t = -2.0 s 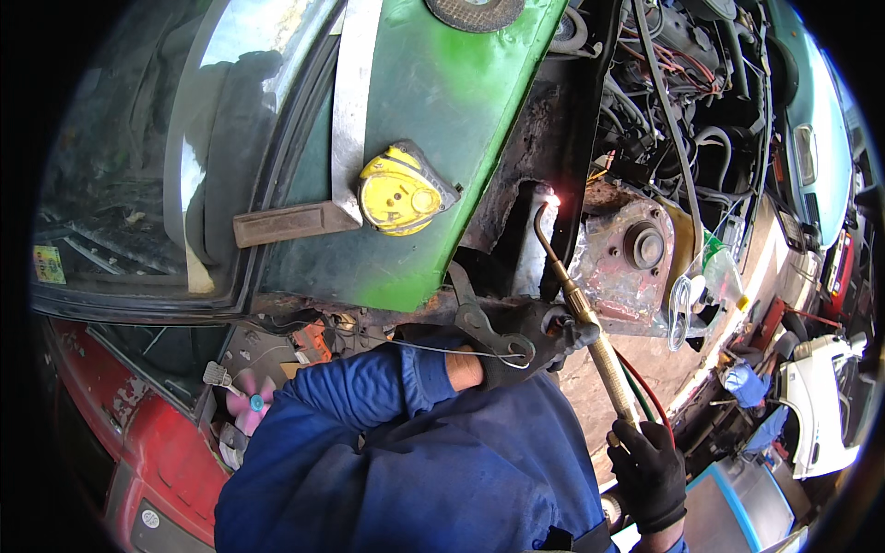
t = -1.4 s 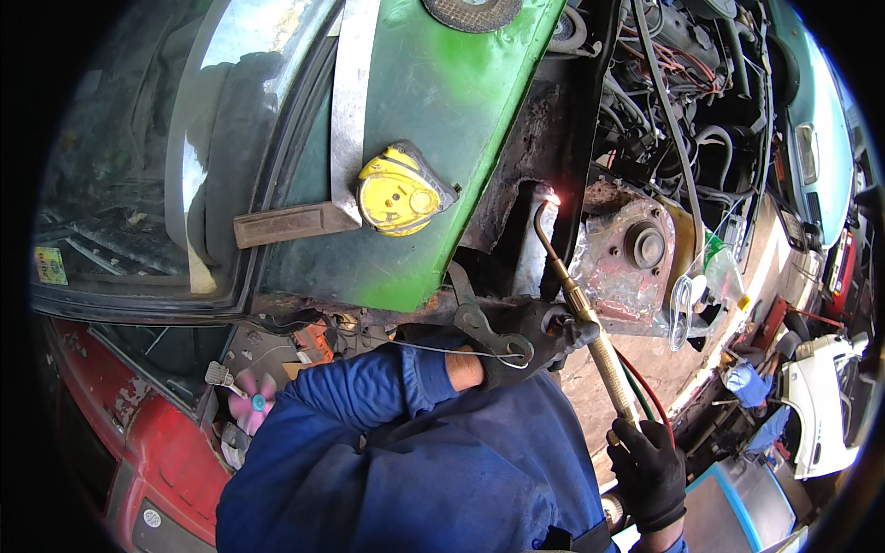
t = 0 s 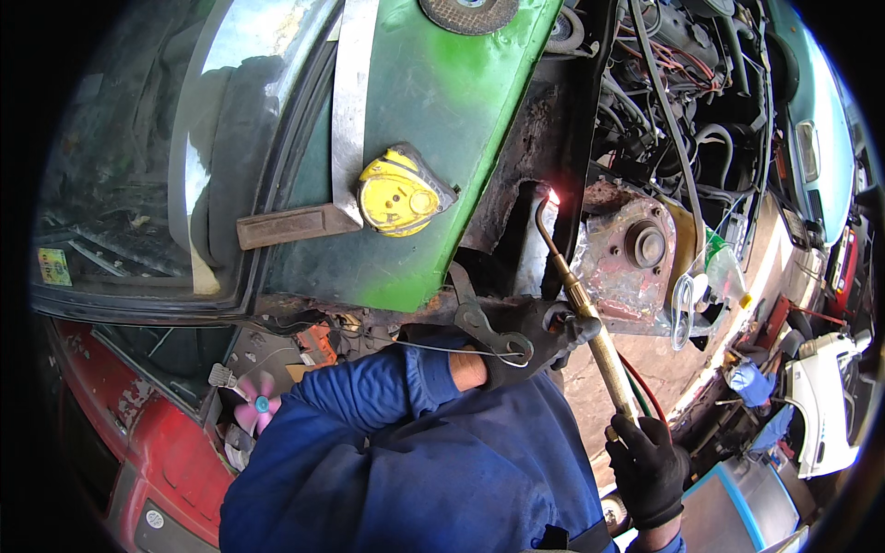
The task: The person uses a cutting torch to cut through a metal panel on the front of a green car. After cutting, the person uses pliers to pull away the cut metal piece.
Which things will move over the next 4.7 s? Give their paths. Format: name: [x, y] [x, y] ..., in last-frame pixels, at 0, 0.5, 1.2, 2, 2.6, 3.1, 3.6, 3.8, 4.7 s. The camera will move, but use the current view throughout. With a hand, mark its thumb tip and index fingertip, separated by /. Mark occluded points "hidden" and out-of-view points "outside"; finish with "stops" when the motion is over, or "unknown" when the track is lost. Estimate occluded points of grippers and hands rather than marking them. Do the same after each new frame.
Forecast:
brass cutting torch: [586, 312] [586, 311] [575, 343] [646, 340] [672, 298] [638, 286] [624, 282] [622, 287] [619, 275]
small orange lighter: [557, 322] [557, 322] [549, 353] [578, 345] [587, 333] [590, 347] [574, 350] [553, 347] [572, 340]
left hand: [598, 325]/[578, 341] [595, 325]/[581, 338] [594, 365]/[576, 379] [603, 325]/[604, 311] [603, 307]/[607, 296] [602, 318]/[608, 299] [578, 315]/[577, 298] [559, 316]/[557, 300] [579, 306]/[582, 290]
right hand: [607, 449]/[615, 422] [608, 448]/[614, 420] [591, 474]/[604, 441] [648, 431]/[667, 403] [675, 398]/[688, 356] [670, 373]/[677, 341] [650, 373]/[662, 334] [647, 369]/[656, 334] [647, 358]/[662, 316]

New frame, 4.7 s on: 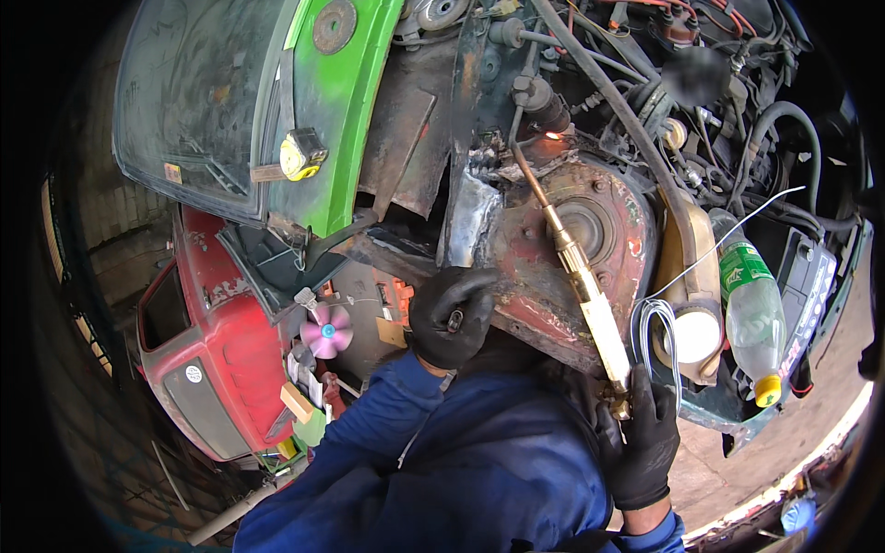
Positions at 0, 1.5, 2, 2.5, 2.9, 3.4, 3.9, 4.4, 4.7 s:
brass cutting torch: [584, 283] [648, 241] stops
plastic Sprite bottle with yellow cap: [748, 290] [748, 290] [748, 290] [748, 290] [753, 297] [761, 291] hidden outside [657, 477]
small orange lighter: [455, 321] [484, 344] [488, 363] [501, 354] [506, 360] [507, 361] [504, 319] [474, 309] [457, 303]
left hand: [484, 291]/[489, 273] [516, 324]/[518, 300] [524, 350]/[530, 322] [533, 342]/[542, 315] [535, 349]/[545, 315] [538, 351]/[547, 310] [544, 330]/[569, 281] [581, 474]/[646, 459] [581, 475]/[633, 453]
right hand: [604, 416]/[640, 366] [635, 409]/[676, 373] [716, 451]/[776, 449] [791, 402]/[826, 381] [759, 373]/[812, 348] [805, 400]/[830, 373] unknown

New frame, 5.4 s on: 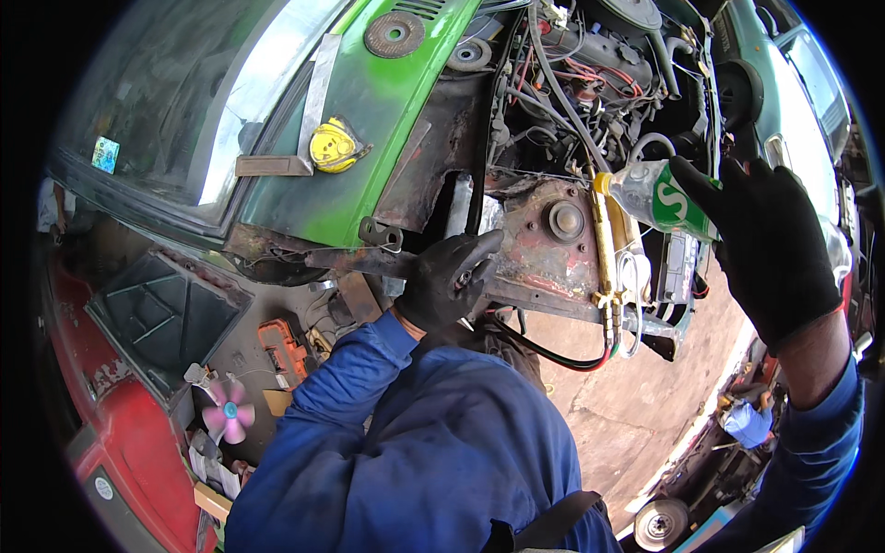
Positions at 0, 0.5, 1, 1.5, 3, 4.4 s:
plastic Sprite bottle with yellow cap: [684, 199] [677, 158] [680, 147] [658, 147] [752, 275] [666, 244]
small orange lighter: [463, 281] [461, 284] [464, 289] [462, 286] [649, 294] [521, 303]
left hand: [488, 266]/[501, 236] [486, 268]/[498, 237] [488, 268]/[499, 240] [485, 270]/[499, 240] [671, 302]/[664, 260] [543, 288]/[550, 253]
right hand: [725, 234]/[684, 156] [711, 196]/[659, 120] [721, 195]/[678, 123] [691, 164]/[646, 103] [738, 290]/[740, 269] [661, 307]/[670, 291]

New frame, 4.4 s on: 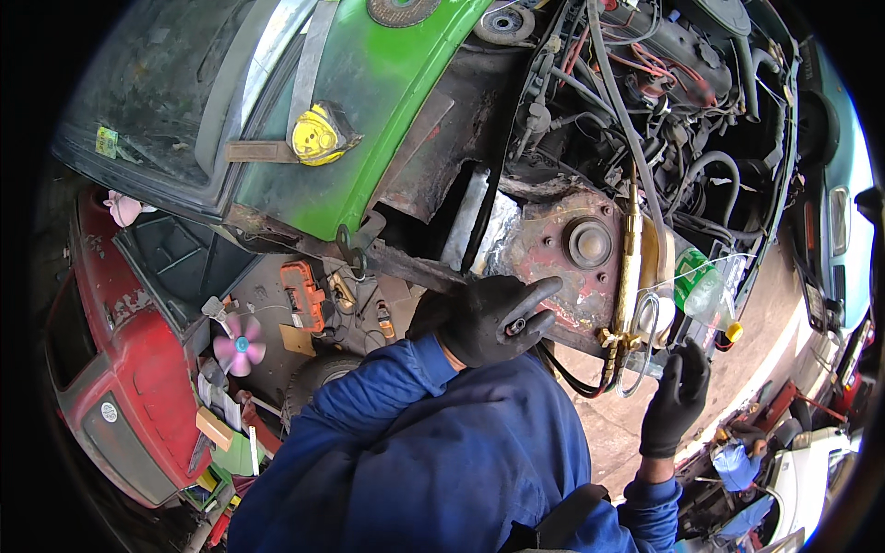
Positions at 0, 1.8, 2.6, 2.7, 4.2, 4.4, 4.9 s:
brass cutting torch: [632, 249] [645, 363] [682, 411] [681, 406] [698, 422] [702, 421] [705, 417]
small orange lighter: [514, 328] [600, 375] [582, 256] [577, 236] [638, 408] [665, 415] [671, 417]
left hand: [544, 316]/[560, 281] [635, 389]/[627, 385] [617, 253]/[615, 272] [582, 209]/[595, 235] [655, 432]/[651, 410] [674, 450]/[671, 427] [677, 446]/[670, 427]
right hand: [674, 358]/[689, 342] [639, 433]/[639, 416] [612, 486]/[637, 471] [606, 490]/[632, 475] [611, 493]/[622, 468] [626, 494]/[638, 457] [652, 480]/[648, 459]

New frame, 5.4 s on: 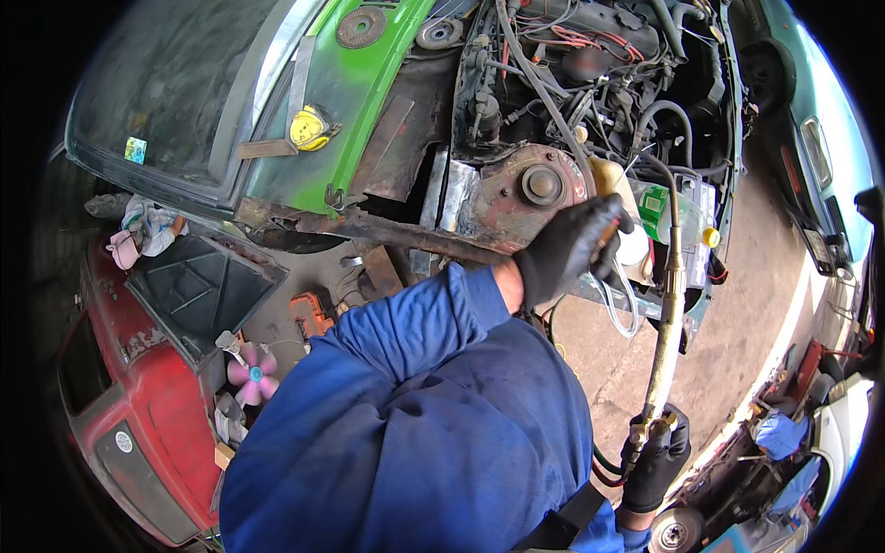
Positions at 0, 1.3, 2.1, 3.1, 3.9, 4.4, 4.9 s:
brass cutting torch: [673, 297] [700, 288] [607, 259] [585, 254] stops
small orange lighter: [607, 234] [583, 335] [527, 293] [530, 284] stops
left hand: [617, 201]/[630, 237] [591, 363]/[599, 343] [549, 288]/[572, 250] [549, 281]/[572, 231] stops
right hand: [663, 419]/[653, 408] [683, 415]/[669, 411] [633, 390]/[640, 383] [625, 381]/[637, 366] [633, 387]/[645, 365] [634, 382]/[646, 363] [631, 378]/[644, 359]

